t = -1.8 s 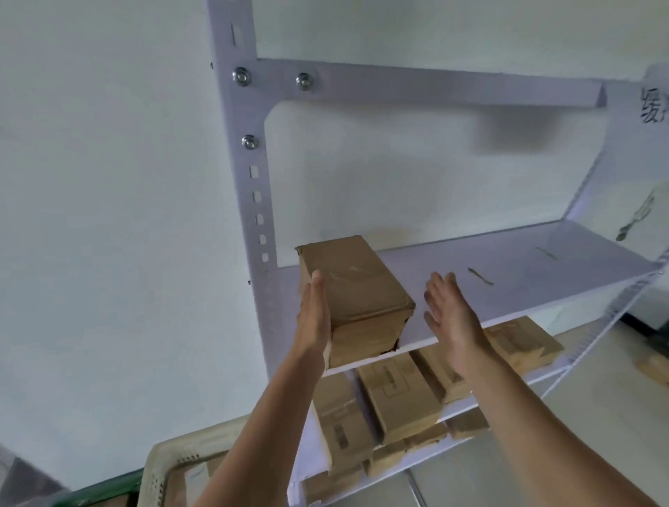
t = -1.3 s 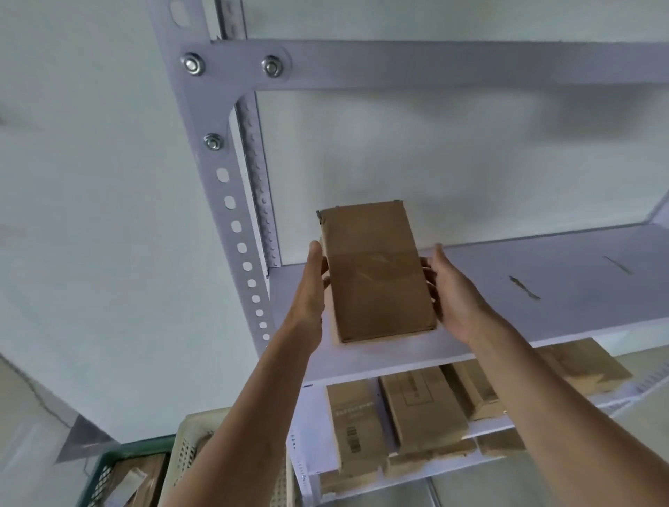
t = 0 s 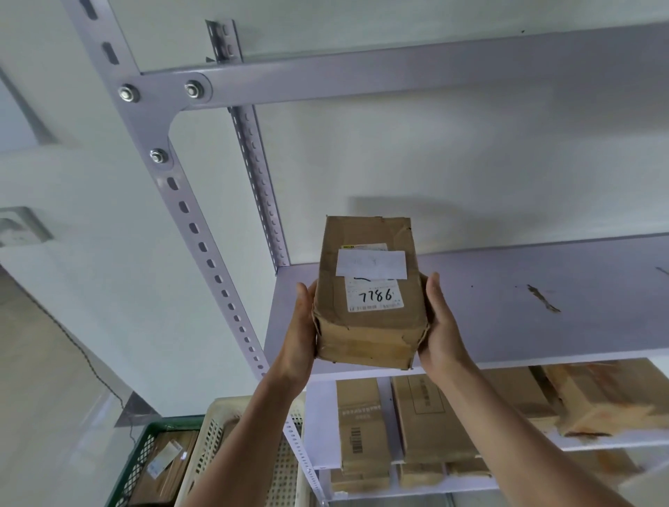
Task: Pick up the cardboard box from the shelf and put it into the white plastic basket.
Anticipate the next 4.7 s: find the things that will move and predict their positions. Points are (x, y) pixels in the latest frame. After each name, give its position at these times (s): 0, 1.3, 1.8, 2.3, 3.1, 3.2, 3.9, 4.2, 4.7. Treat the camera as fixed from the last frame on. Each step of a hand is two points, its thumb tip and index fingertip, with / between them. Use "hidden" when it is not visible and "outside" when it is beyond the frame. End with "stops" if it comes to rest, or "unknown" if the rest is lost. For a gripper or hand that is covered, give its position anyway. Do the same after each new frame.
cardboard box with white label marked 7786: (370, 290) outside outside outside (279, 483) (280, 478) (281, 451) stops
left hand: (303, 286)/(341, 280) outside outside outside outside/(266, 492) (265, 506)/(263, 493) (257, 494)/(257, 492) (235, 459)/(240, 460) (175, 434)/(202, 416)
right hand: (429, 278)/(389, 275) outside outside/(202, 498) outside/(254, 506) outside outside/(296, 501) (283, 488)/(289, 492) (256, 451)/(266, 449) (214, 430)/(245, 409)

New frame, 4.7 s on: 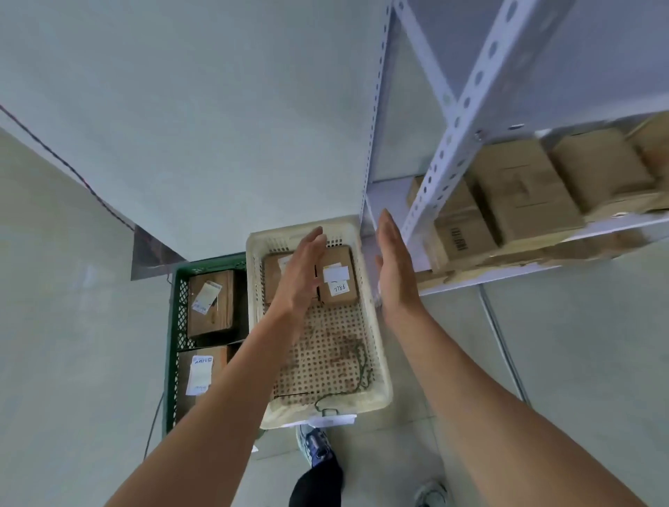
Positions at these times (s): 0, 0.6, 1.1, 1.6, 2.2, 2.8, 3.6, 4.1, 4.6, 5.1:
left hand: (327, 232)/(323, 219) outside outside outside outside outside outside outside outside outside
right hand: (376, 222)/(378, 205) outside outside outside outside outside outside outside outside outside

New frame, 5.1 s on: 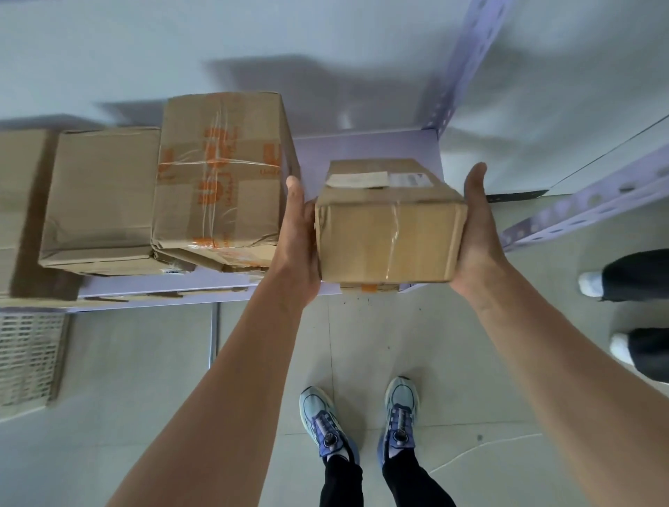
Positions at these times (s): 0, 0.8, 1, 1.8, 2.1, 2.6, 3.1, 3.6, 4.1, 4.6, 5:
long cardboard box with clear tape and cream note: (389, 222) (390, 207) (390, 208) (230, 314) outside hidden hidden outside outside outside outside
left hand: (290, 177)/(357, 194) (289, 196)/(335, 196) (287, 194)/(336, 195) outside/(135, 204) unknown
right hand: (481, 166)/(406, 182) (475, 188)/(424, 182) (477, 179)/(421, 180) (423, 131)/(309, 156) outside unknown

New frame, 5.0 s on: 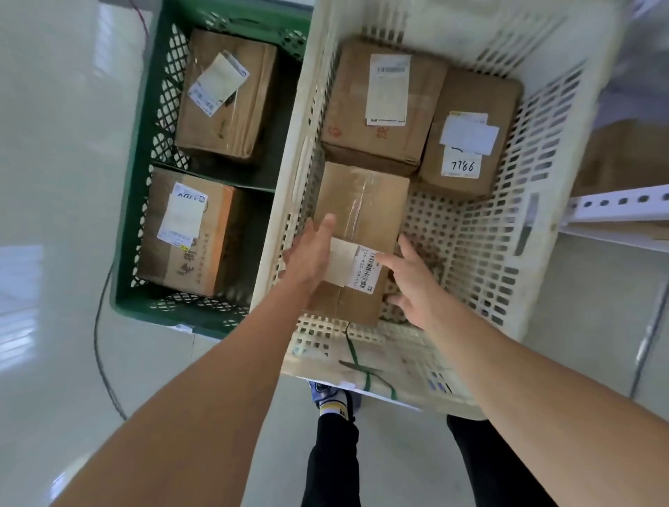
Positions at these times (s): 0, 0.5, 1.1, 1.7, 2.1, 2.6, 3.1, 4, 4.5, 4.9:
long cardboard box with clear tape and cream note: (355, 240) (348, 215) (346, 211) (353, 229) stops
left hand: (328, 212)/(313, 221) (341, 212)/(315, 205) (339, 209)/(340, 219) unknown
right hand: (373, 256)/(396, 234) (360, 232)/(366, 215) (367, 207)/(380, 204) outside unknown

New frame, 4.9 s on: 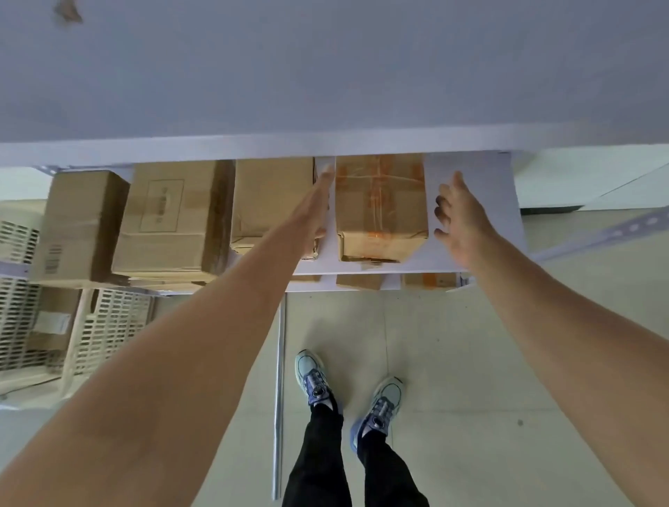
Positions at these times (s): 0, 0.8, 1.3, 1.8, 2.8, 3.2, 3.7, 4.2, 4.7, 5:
cardboard box with orange-printed tape: (380, 207) (389, 170) (390, 167) (385, 190) (350, 246) (265, 370) outside outside outside outside
left hand: (331, 165)/(332, 184) (310, 168)/(347, 177) (320, 153)/(359, 170) (320, 180)/(352, 189) (250, 253)/(299, 241) (71, 477)/(199, 396) outside outside outside outside
right hand: (455, 173)/(443, 189) (456, 180)/(419, 193) (450, 161)/(409, 171) (440, 187)/(400, 196) (417, 256)/(365, 256) (354, 371)/(312, 353) outside outside outside outside

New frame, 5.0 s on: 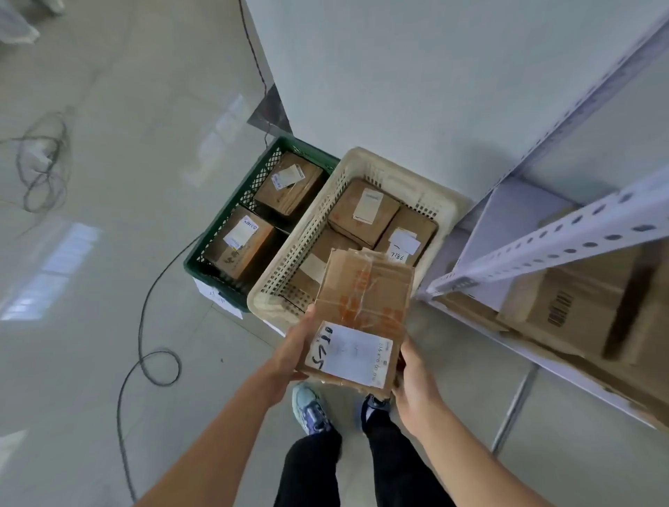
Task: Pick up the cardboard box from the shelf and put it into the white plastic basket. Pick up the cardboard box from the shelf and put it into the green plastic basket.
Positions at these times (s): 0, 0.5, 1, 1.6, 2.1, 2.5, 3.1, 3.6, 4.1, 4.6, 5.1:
cardboard box with orange-printed tape: (358, 320) (352, 288) (357, 283) (363, 277) stops
left hand: (310, 303)/(324, 325) (333, 273)/(325, 285) (339, 269)/(340, 287) (338, 259)/(340, 270) (352, 184)/(366, 190) (364, 116)/(406, 131) unknown
right hand: (399, 330)/(381, 328) (375, 306)/(372, 301) (370, 302)/(366, 294) (389, 290)/(392, 285) (410, 210)/(411, 206) (532, 184)/(512, 155) unknown

